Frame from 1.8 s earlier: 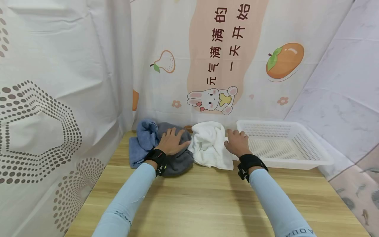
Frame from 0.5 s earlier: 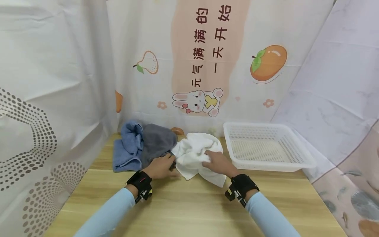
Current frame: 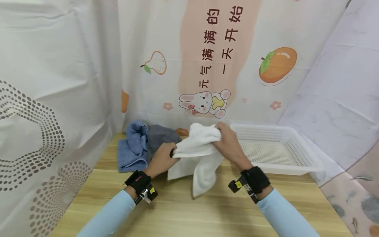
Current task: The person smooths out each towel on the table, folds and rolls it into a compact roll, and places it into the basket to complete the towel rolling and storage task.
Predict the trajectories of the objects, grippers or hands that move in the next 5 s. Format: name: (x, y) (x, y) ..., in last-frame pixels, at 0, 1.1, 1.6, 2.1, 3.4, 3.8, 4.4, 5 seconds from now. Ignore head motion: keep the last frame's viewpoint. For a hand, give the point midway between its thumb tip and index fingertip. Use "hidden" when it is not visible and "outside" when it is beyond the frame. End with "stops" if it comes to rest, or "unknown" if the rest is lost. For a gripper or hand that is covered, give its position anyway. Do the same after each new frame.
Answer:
white towel: (198, 155) (216, 179) (200, 149) (186, 190) (194, 201) (189, 204) (193, 205) (187, 206)
left hand: (181, 156) (191, 158) (136, 122) (143, 173) (149, 175) (117, 161) (127, 162) (128, 160)
right hand: (216, 135) (230, 150) (258, 148) (239, 211) (269, 203) (265, 196) (273, 180) (253, 182)

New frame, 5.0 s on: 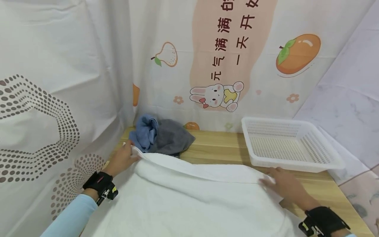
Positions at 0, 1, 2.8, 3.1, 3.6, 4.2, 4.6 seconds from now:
white towel: (198, 201) (197, 204) (210, 203) (209, 203) (206, 204) (233, 207) (223, 205)
left hand: (140, 154) (147, 159) (133, 177) (128, 176) (140, 169) (193, 168) (186, 171)

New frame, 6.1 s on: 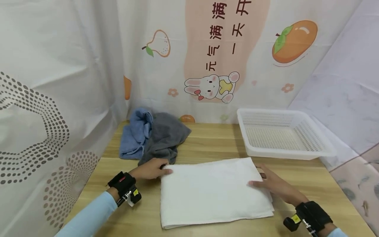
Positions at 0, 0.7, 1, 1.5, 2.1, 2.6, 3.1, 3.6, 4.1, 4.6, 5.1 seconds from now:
white towel: (213, 192) (208, 189) (207, 191) (205, 187) (213, 176) (211, 173) (211, 174) (212, 172) (212, 169) stops
left hand: (171, 173) (168, 172) (171, 172) (163, 202) (187, 217) (191, 212) (192, 214) (199, 208) (195, 196) stops
right hand: (256, 174) (233, 183) (231, 182) (224, 165) (211, 149) (221, 193) (235, 212) (237, 210) (238, 197) stops

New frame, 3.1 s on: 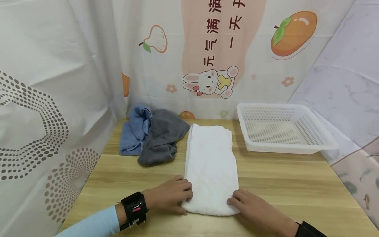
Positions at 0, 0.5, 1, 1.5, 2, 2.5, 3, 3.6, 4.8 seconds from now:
white towel: (210, 170) (211, 168) (211, 164) stops
left hand: (191, 209) (199, 203) (194, 191) (194, 193) (194, 193) (195, 182) (195, 181) (194, 187) (198, 181)
right hand: (234, 207) (237, 204) (237, 192) (236, 193) (236, 194) (238, 183) (238, 185) (237, 189) (234, 183)

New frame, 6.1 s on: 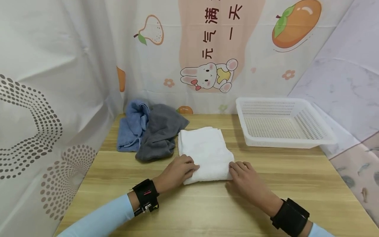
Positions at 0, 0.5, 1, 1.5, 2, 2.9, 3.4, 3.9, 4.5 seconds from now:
left hand: (201, 170) (197, 172) (198, 164) (196, 165) (194, 170) (196, 169) (197, 163) (198, 161) (198, 168)
right hand: (235, 174) (235, 176) (235, 173) (230, 173) (228, 168) (230, 171) (229, 166) stops

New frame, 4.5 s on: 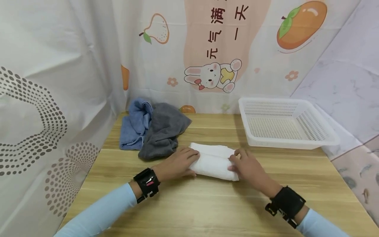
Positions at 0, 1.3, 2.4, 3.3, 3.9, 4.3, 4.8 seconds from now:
left hand: (202, 167) (204, 159) (202, 161) (204, 164) (202, 162) (199, 164) (200, 166)
right hand: (233, 166) (229, 164) (228, 163) (227, 166) (224, 164) (224, 170) (227, 168)

